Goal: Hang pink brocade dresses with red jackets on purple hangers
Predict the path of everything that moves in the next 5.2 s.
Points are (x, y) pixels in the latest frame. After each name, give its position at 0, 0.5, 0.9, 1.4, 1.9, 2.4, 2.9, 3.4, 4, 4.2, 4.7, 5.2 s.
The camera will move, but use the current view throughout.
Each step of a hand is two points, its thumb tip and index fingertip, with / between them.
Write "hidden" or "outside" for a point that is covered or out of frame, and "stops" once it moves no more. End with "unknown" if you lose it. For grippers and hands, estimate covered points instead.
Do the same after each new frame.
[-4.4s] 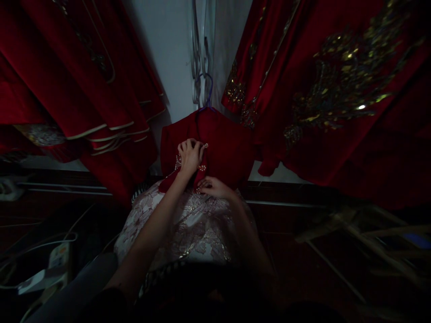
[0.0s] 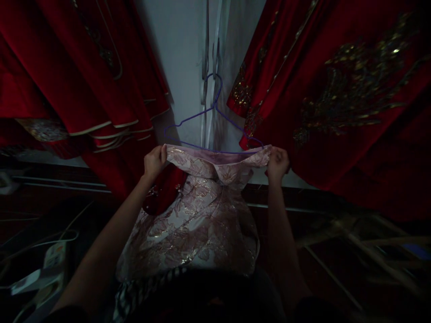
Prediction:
left hand: (165, 148)/(166, 155) (220, 158)/(219, 159) (219, 164)/(218, 167) (218, 159)/(217, 164) (220, 161)/(218, 165) (222, 162)/(218, 166) (170, 134)/(173, 143) (160, 135)/(163, 144) (156, 137)/(161, 147) (157, 137)/(162, 145) (162, 132)/(165, 137) (179, 122)/(179, 127)
right hand: (274, 148)/(272, 149) (270, 159)/(269, 159) (276, 160)/(273, 161) (272, 146)/(267, 149) (269, 143)/(266, 143) (247, 131)/(246, 133) (248, 128)/(248, 134) (251, 127)/(250, 133) (252, 128)/(251, 133) (252, 127)/(251, 133) (252, 128)/(250, 133) (249, 129)/(248, 134)

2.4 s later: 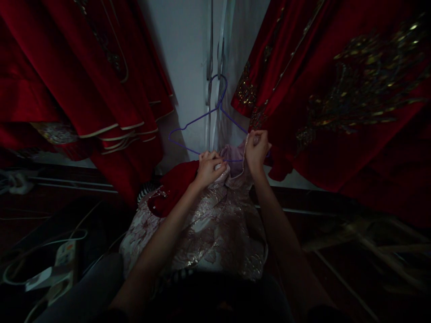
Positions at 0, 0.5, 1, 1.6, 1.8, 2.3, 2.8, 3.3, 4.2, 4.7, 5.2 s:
left hand: (227, 163)/(223, 168) (175, 136)/(178, 145) (165, 137)/(168, 145) (162, 139)/(166, 149) (162, 139)/(167, 146) (167, 134)/(170, 139) (184, 124)/(184, 129) (170, 134)/(170, 136) (186, 126)/(184, 128) (191, 177)/(187, 166) (172, 176)/(171, 177)

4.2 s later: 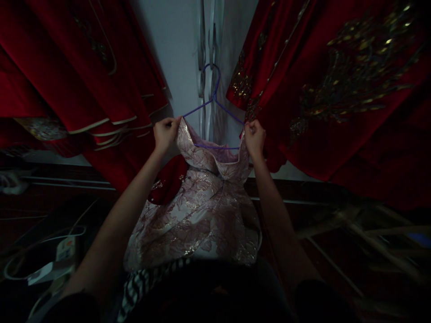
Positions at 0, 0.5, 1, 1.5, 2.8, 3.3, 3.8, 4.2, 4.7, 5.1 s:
red jacket with jeweled buttons: (169, 179) (164, 184) (166, 181) (161, 153) (184, 150) (181, 149) (181, 148) (202, 135) (207, 134) (207, 135)
pink brocade dress: (202, 205) (199, 207) (201, 204) (201, 203) (204, 208) (190, 218) stops
left hand: (180, 119)/(178, 121) (187, 171)/(182, 161) (168, 170)/(167, 172) (154, 122)/(153, 123) (200, 106)/(198, 109) (187, 104)/(188, 114) (189, 117)/(189, 115) (192, 125)/(191, 120) (192, 127)/(191, 122) (192, 128)/(192, 124)

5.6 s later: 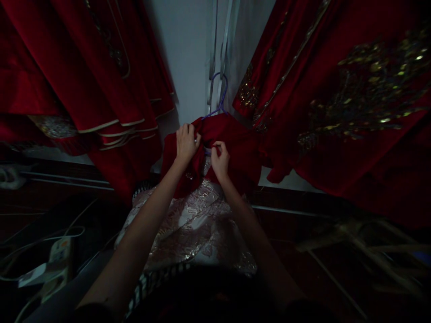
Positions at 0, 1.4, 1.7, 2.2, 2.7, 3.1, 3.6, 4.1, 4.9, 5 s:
left hand: (198, 134)/(197, 131) (210, 158)/(213, 152) (216, 156)/(216, 154) (216, 158)/(217, 158) (216, 155)/(217, 156) (215, 161)/(219, 158) (206, 167)/(210, 167) (197, 166)/(190, 159) (195, 161)/(192, 158) (195, 162)/(193, 158)
right hand: (214, 148)/(213, 146) (217, 153)/(216, 147) (220, 153)/(217, 144) (217, 154)/(215, 144) (226, 166)/(224, 166) (228, 170)/(226, 160) (213, 176)/(217, 171) (208, 177)/(212, 175) (197, 158)/(198, 156) (198, 158)/(198, 156)

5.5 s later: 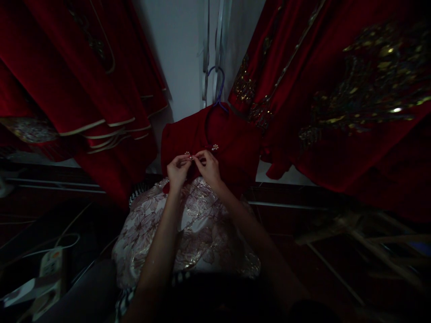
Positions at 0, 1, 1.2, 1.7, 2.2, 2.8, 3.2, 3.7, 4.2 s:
left hand: (192, 160)/(190, 157) (191, 162)/(190, 163) (192, 159)/(192, 163) (193, 175)/(190, 170) (188, 178)/(187, 173) (188, 178)/(185, 177) (188, 182)/(185, 178) (187, 185)/(185, 180) (190, 180)/(186, 179)
right hand: (196, 158)/(196, 157) (216, 177)/(213, 176) (220, 174)/(217, 174) (218, 177)/(215, 176) (209, 185)/(210, 183) (209, 188)/(212, 184) (193, 177)/(191, 174) (188, 178)/(184, 176) (192, 176)/(189, 174)

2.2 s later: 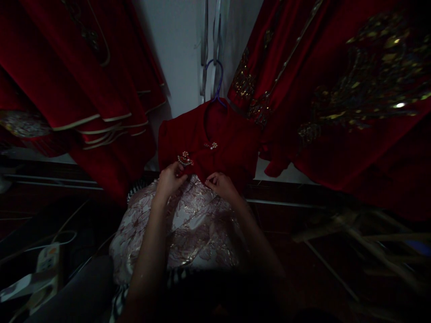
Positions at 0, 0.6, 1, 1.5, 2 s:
right hand: (207, 182)/(208, 180) (206, 185)/(209, 182) (190, 174)/(189, 172) (185, 176)/(181, 174) (189, 173)/(186, 171)

